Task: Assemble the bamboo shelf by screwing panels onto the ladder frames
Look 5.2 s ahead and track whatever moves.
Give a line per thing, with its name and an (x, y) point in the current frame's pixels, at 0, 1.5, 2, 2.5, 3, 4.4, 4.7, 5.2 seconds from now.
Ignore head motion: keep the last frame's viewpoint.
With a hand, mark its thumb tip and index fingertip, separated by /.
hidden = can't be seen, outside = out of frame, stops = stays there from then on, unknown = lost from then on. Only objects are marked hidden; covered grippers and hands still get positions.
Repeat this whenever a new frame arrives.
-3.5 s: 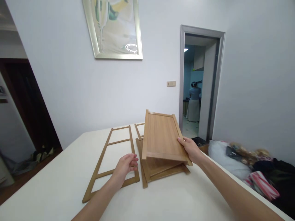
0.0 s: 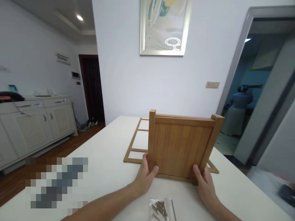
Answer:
bamboo shelf panel: (181, 147) (121, 133) (115, 133) (112, 130) (117, 130) (112, 133) stops
bamboo shelf panel: hidden (123, 144) (115, 143) (111, 139) (114, 136) hidden hidden hidden
bamboo ladder frame: (212, 167) (212, 167) (212, 167) (180, 139) (186, 142) (201, 149) stops
left hand: (156, 164)/(151, 152) (115, 137)/(118, 139) (115, 138)/(112, 139) (109, 134)/(108, 135) (121, 134)/(116, 135) (151, 175)/(153, 176) stops
right hand: (195, 163)/(195, 154) (132, 135)/(133, 137) (141, 138)/(143, 143) (199, 159)/(197, 158) (196, 167)/(198, 169) (181, 163)/(181, 160) (187, 164)/(191, 164) (194, 168)/(193, 166)

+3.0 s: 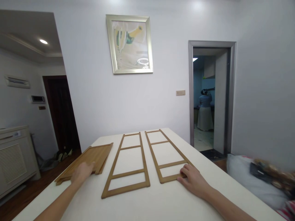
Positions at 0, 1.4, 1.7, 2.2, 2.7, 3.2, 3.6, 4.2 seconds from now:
bamboo shelf panel: (90, 158) (83, 163) stops
bamboo ladder frame: (166, 151) (179, 154) stops
left hand: (98, 160)/(92, 164) (136, 202)/(139, 202) (136, 202)/(139, 202) (135, 202)/(139, 201) (135, 202)/(139, 200) (136, 200)/(138, 199) outside unknown
right hand: (179, 175)/(182, 175) (165, 175)/(165, 171) (171, 174)/(175, 172) (178, 175)/(177, 173) (175, 173)/(176, 174) (169, 175)/(169, 178) (167, 177)/(167, 179) (170, 175)/(171, 174)

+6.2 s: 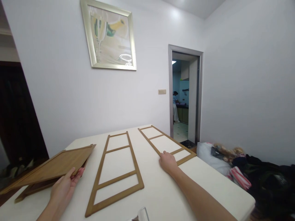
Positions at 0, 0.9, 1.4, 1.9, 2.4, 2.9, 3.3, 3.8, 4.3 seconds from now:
bamboo shelf panel: hidden (140, 148) (142, 145) (142, 146) (146, 144) (145, 139) (137, 149) (134, 150) (133, 156)
bamboo ladder frame: (117, 162) (117, 162) (117, 162) (117, 162) (116, 162) (109, 155) (99, 152) (102, 148) (107, 136)
bamboo ladder frame: (162, 142) (165, 154) stops
right hand: (162, 157)/(162, 158) (166, 144)/(165, 142) (165, 147)/(164, 143) (164, 148)/(164, 144) (167, 146)/(166, 144) (165, 150)/(164, 143) (161, 155)/(159, 147) (159, 158)/(156, 151) (156, 164)/(152, 159)

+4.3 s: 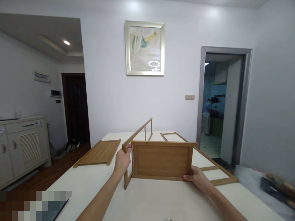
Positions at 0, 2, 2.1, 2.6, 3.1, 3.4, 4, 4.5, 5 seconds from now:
bamboo shelf panel: (162, 161) (171, 170) (171, 170) (170, 170) (168, 170) (167, 169) (165, 169) (188, 158) (191, 157)
bamboo ladder frame: (140, 136) (137, 148) (137, 148) (137, 148) (137, 149) (141, 148) (133, 152) (128, 156) (128, 155)
left hand: (130, 147)/(131, 146) (138, 178)/(135, 192) (138, 178)/(134, 192) (138, 179)/(136, 192) (137, 178)/(135, 193) (140, 179)/(134, 193) (125, 170)/(124, 185) (116, 167)/(117, 181) (120, 171)/(121, 177)
right hand: (184, 176)/(179, 169) (200, 185)/(195, 170) (200, 185)/(195, 170) (199, 185)/(194, 171) (199, 186)/(194, 171) (199, 186)/(193, 171) (197, 180)/(192, 172) (213, 169)/(211, 176) (214, 170)/(213, 177)

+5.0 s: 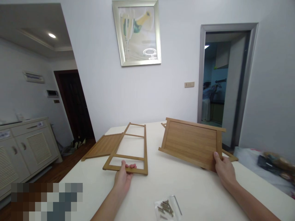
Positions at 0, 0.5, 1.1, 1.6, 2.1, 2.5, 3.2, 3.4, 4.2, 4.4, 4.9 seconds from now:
bamboo shelf panel: (192, 143) (192, 144) (183, 142) (158, 145) (126, 138) (109, 146) (111, 147) (118, 145) (158, 153) stops
left hand: (125, 160)/(126, 165) (134, 160)/(136, 163) (140, 163)/(144, 171) (132, 155)/(137, 160) (121, 155)/(121, 154) (112, 159)/(111, 158) (111, 160)/(110, 158) (114, 160)/(114, 158) (139, 164)/(140, 161) (139, 165)/(140, 162) (143, 167)/(141, 166)
right hand: (215, 152)/(213, 159) (213, 151)/(213, 157) (203, 147)/(204, 155) (178, 142)/(180, 149) (175, 144)/(177, 148) (177, 155)/(177, 156) (176, 158)/(177, 160) (177, 156)/(178, 159) (184, 150)/(183, 152) (182, 151)/(182, 155) (185, 150)/(187, 154)

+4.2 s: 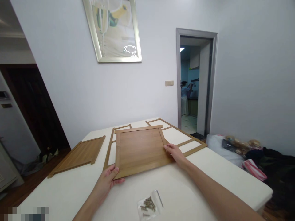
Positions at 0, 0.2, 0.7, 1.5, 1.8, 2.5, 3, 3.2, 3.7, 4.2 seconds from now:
bamboo shelf panel: (141, 151) (140, 151) (142, 150) (147, 150) (149, 149) (151, 147) (151, 148) (150, 148) (148, 151) (148, 149)
bamboo ladder frame: (114, 146) (114, 146) (114, 146) (114, 146) (114, 146) (114, 146) (107, 150) (105, 149) (100, 147) (96, 148)
left hand: (120, 166)/(122, 163) (121, 167)/(122, 164) (125, 169)/(124, 167) (126, 172)/(125, 178) (113, 162)/(112, 171) (103, 172)/(101, 176) (100, 171)/(99, 176) (97, 168)/(97, 175) (78, 158)/(81, 162) (80, 157)/(71, 157)
right hand: (164, 145)/(164, 146) (163, 145)/(164, 149) (165, 144)/(167, 148) (168, 140)/(172, 148) stops

